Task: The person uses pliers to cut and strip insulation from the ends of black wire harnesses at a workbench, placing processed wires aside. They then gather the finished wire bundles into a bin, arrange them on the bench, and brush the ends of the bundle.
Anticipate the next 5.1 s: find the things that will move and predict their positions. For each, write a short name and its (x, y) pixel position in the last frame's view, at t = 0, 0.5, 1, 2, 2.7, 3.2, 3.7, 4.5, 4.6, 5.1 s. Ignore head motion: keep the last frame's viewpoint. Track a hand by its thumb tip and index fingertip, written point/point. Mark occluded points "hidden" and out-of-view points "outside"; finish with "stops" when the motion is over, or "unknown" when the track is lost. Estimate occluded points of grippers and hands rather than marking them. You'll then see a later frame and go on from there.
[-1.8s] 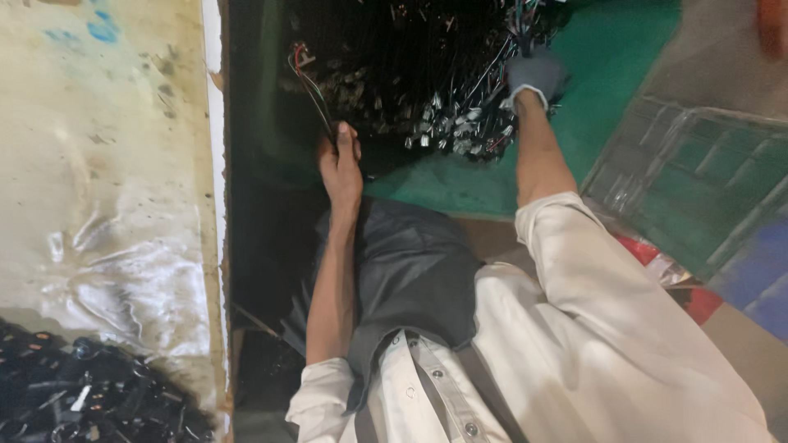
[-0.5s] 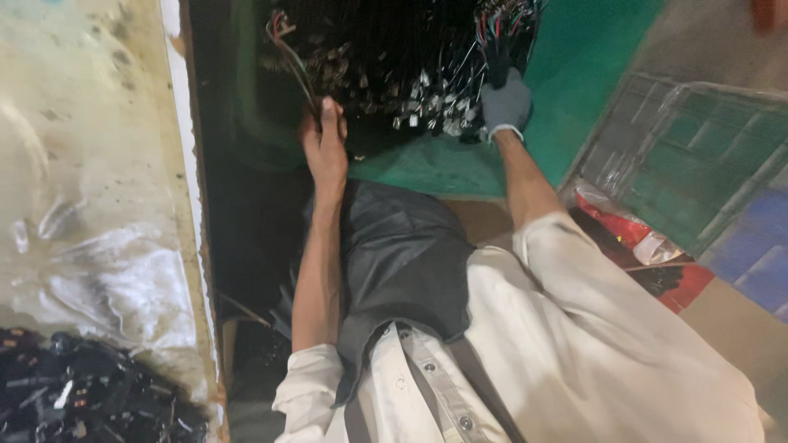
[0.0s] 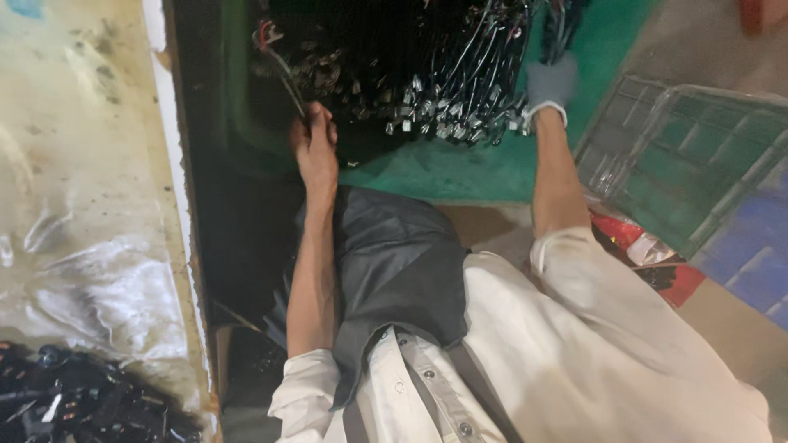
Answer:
small bunch of black wires: (291, 86) (312, 91) (318, 97) (305, 119) (310, 117) (309, 103) (324, 58) hidden hidden hidden
handful of black wire harnesses: (553, 52) (378, 100) (334, 108) hidden hidden hidden hidden hidden hidden hidden
large bundle of black wire harnesses: (425, 59) (425, 59) (425, 59) (425, 59) (425, 59) (425, 59) (425, 59) outside outside outside
left hand: (312, 77)/(326, 94) (328, 78)/(343, 94) (345, 95)/(355, 85) (339, 100)/(330, 93) (339, 95)/(333, 87) (342, 78)/(341, 86) (353, 29)/(356, 56) outside outside outside
right hand: (529, 45)/(546, 36) (374, 134)/(376, 116) (337, 138)/(340, 122) (505, 66)/(506, 57) (500, 81)/(511, 73) (375, 94)/(376, 102) (403, 31)/(412, 25) (354, 2)/outside outside (353, 5)/outside

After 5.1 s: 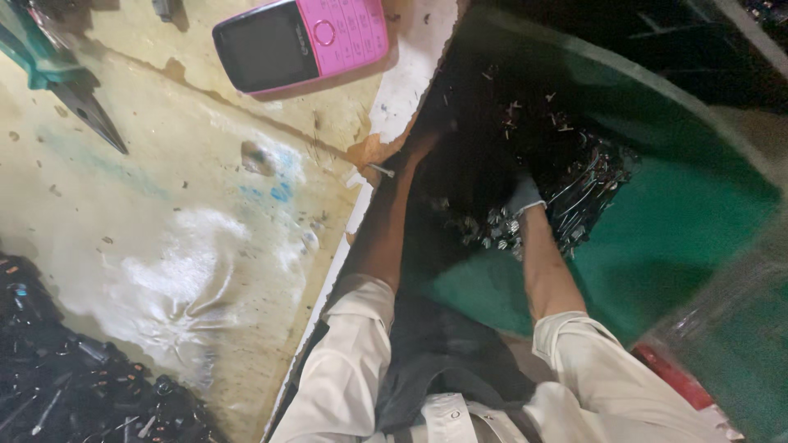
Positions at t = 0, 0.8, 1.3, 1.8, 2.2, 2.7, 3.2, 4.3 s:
large bundle of black wire harnesses: (511, 172) (510, 171) (499, 177) (531, 198) (652, 287) outside (103, 332) (26, 395)
left hand: (478, 98)/(465, 67) (467, 148)/(453, 88) (471, 169)/(451, 88) (491, 197)/(469, 102) (575, 294)/(572, 221) outside (46, 279)/(39, 245) (193, 312)/(17, 306)
right hand: (478, 151)/(474, 126) (474, 157)/(472, 130) (475, 147)/(464, 131) (578, 158)/(553, 141) (739, 217)/(694, 180) (440, 282)/(361, 234) (211, 293)/(215, 291) (189, 308)/(121, 278)

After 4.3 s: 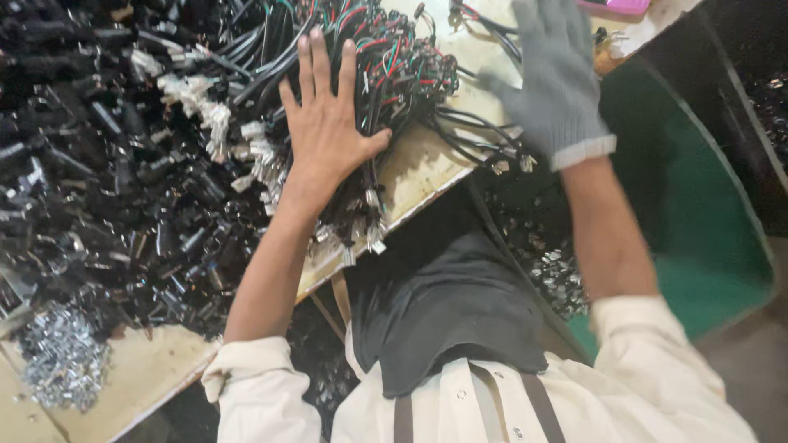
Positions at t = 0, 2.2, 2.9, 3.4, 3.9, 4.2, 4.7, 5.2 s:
red-handled brush: hidden hidden (579, 88) (499, 96) (505, 109) (531, 126) (532, 130) (507, 154)
left hand: (384, 139)/(343, 42) (368, 200)/(352, 134) (368, 199)/(354, 138) (363, 204)/(349, 143) (365, 206)/(347, 146) stops
right hand: (482, 83)/(516, 22) outside (591, 76)/(581, 92) (510, 80)/(517, 91) (523, 94)/(524, 103) (547, 124)/(549, 131) (551, 113)/(546, 130) (527, 136)/(527, 145)

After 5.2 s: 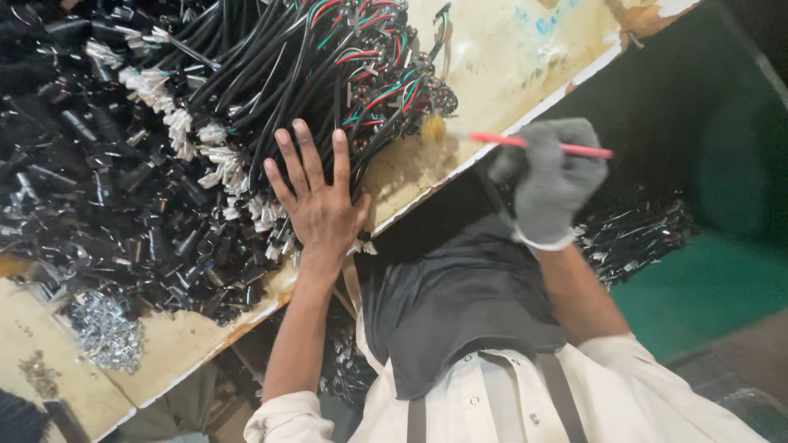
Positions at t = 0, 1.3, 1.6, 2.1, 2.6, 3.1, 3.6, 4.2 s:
red-handled brush: (517, 143) (483, 51) (529, 3) outside outside outside outside outside
left hand: (369, 192)/(340, 131) (364, 174)/(368, 129) (358, 178)/(366, 132) (360, 178)/(358, 133) (357, 187)/(350, 139) (352, 187)/(347, 139) (356, 185)/(347, 136) (361, 192)/(347, 137)
right hand: (543, 121)/(542, 132) (483, 39)/(494, 59) outside outside outside outside outside outside

